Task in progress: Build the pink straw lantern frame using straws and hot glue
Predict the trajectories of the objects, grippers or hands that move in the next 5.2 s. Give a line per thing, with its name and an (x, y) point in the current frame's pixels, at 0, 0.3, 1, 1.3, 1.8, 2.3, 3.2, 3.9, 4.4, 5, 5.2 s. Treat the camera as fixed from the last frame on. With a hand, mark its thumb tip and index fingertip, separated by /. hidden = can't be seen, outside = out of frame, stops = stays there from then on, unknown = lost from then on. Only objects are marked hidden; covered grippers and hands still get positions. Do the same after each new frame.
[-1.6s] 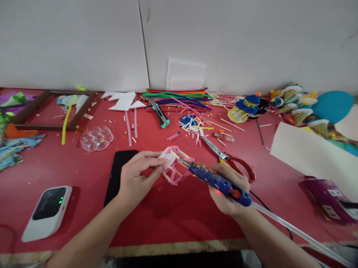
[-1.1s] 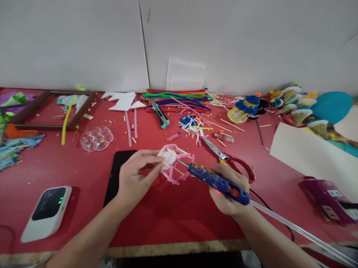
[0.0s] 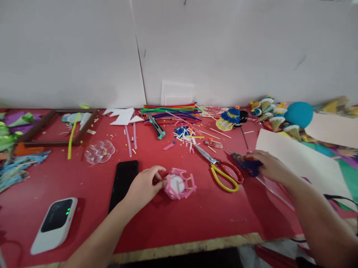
pink straw lantern frame: (179, 184) (176, 185) (177, 185) (177, 177) (175, 172) (176, 174) (177, 170) stops
short pink straw piece: (168, 147) (168, 147) (168, 149) (172, 152) (183, 147) (195, 163) (178, 176) stops
left hand: (163, 182)/(165, 176) (159, 184)/(163, 168) (162, 185)/(169, 170) (165, 185)/(167, 169) (169, 184)/(164, 181) (168, 186)/(170, 192) (171, 184)/(169, 191) (170, 184)/(170, 191) (174, 187)/(165, 184) (171, 183)/(173, 183) (170, 182)/(173, 184)

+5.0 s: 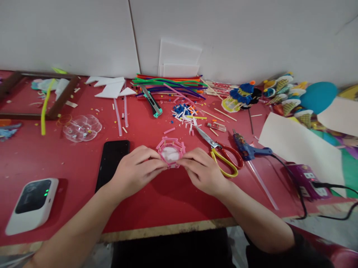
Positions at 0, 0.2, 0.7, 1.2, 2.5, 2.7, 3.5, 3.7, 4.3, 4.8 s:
short pink straw piece: (172, 162) (173, 162) (173, 162) (173, 161) (174, 161) (173, 163) (174, 163) (174, 162) (174, 161) (174, 155)
left hand: (164, 166)/(166, 167) (163, 166)/(167, 167) (163, 167)/(167, 166) (162, 167)/(168, 166) (162, 166)/(168, 165) (161, 166)/(169, 165) (154, 169)/(171, 167) (155, 169)/(171, 166) (156, 169)/(170, 167) (154, 166)/(169, 157)
right hand: (186, 164)/(173, 165) (186, 165)/(174, 166) (186, 164)/(178, 164) (185, 164)/(178, 162) (185, 164)/(180, 164) (185, 164)/(182, 164) (185, 167)/(180, 167) (184, 165)/(179, 165) stops

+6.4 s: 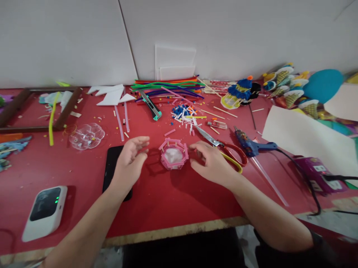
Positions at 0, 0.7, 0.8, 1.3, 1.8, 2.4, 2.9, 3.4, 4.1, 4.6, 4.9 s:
left hand: (148, 155)/(147, 140) (163, 167)/(161, 155) (164, 168)/(158, 162) (162, 170)/(161, 160) (166, 169)/(160, 156) (167, 172)/(160, 152) (166, 171)/(161, 152) (164, 169)/(160, 150) (170, 169)/(165, 148) stops
right hand: (193, 160)/(188, 152) (191, 155)/(188, 151) (192, 156)/(187, 149) (188, 164)/(185, 162) (189, 160)/(183, 161) (191, 167)/(191, 170) (175, 174)/(190, 177) (174, 170)/(181, 166) (176, 169)/(183, 170) (185, 166)/(187, 164) (251, 143)/(245, 137)

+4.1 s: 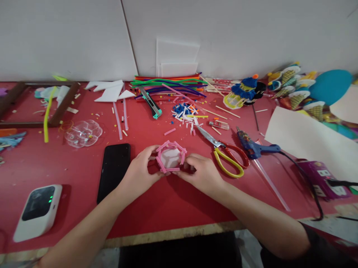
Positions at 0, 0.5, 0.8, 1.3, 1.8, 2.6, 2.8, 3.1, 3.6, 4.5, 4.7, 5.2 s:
pink straw lantern frame: (171, 158) (170, 157) (169, 156) (165, 153) (146, 138) (140, 138) (142, 139) (148, 143) (151, 143) stops
blue hot glue gun: (249, 145) (249, 145) (249, 145) (258, 141) (242, 148) (203, 166) (201, 166) (203, 162) stops
left hand: (169, 170)/(164, 148) (166, 168)/(164, 147) (167, 169)/(162, 147) (165, 166)/(159, 145) (146, 154)/(131, 132) (142, 153)/(126, 135) (143, 154)/(128, 133) (149, 157)/(136, 135) stops
right hand: (175, 170)/(182, 171) (184, 167)/(186, 165) (254, 145)/(248, 138) (261, 150)/(257, 139) unknown

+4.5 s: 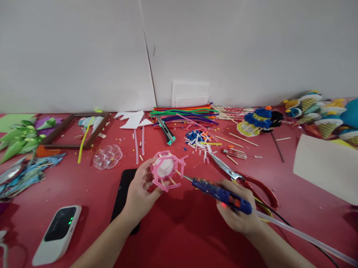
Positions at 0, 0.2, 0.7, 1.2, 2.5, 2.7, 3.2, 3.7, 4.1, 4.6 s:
blue hot glue gun: (221, 195) (220, 195) (220, 196) (221, 195) (220, 199) (221, 197) (222, 196) (222, 195) (221, 195) (220, 205)
right hand: (220, 197)/(219, 199) (220, 197)/(220, 199) (221, 198)/(221, 201) (221, 198)/(222, 202) (219, 198)/(214, 193) (220, 197)/(216, 194) (222, 197)/(220, 198) (222, 197)/(220, 198) (221, 197)/(220, 198) (218, 206)/(210, 194)

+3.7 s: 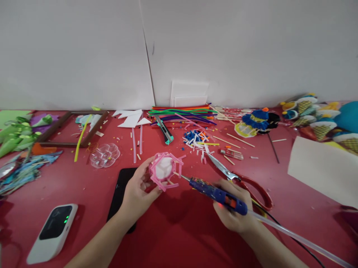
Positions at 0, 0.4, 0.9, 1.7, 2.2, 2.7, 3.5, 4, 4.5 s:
blue hot glue gun: (218, 195) (217, 195) (215, 205) (214, 213) (216, 216) (217, 211) stops
left hand: (163, 184)/(155, 160) (163, 184)/(154, 159) (161, 182)/(149, 161) (162, 184)/(151, 165) (162, 182)/(149, 157) (160, 182)/(151, 168) (161, 180)/(149, 160) (163, 181)/(153, 162) (163, 181)/(155, 167)
right hand: (218, 197)/(216, 198) (216, 197)/(216, 198) (214, 206)/(206, 194) (206, 210)/(200, 201) (208, 212)/(203, 202) (210, 207)/(205, 201) (210, 206)/(207, 202) (213, 208)/(209, 203) (213, 208)/(209, 204)

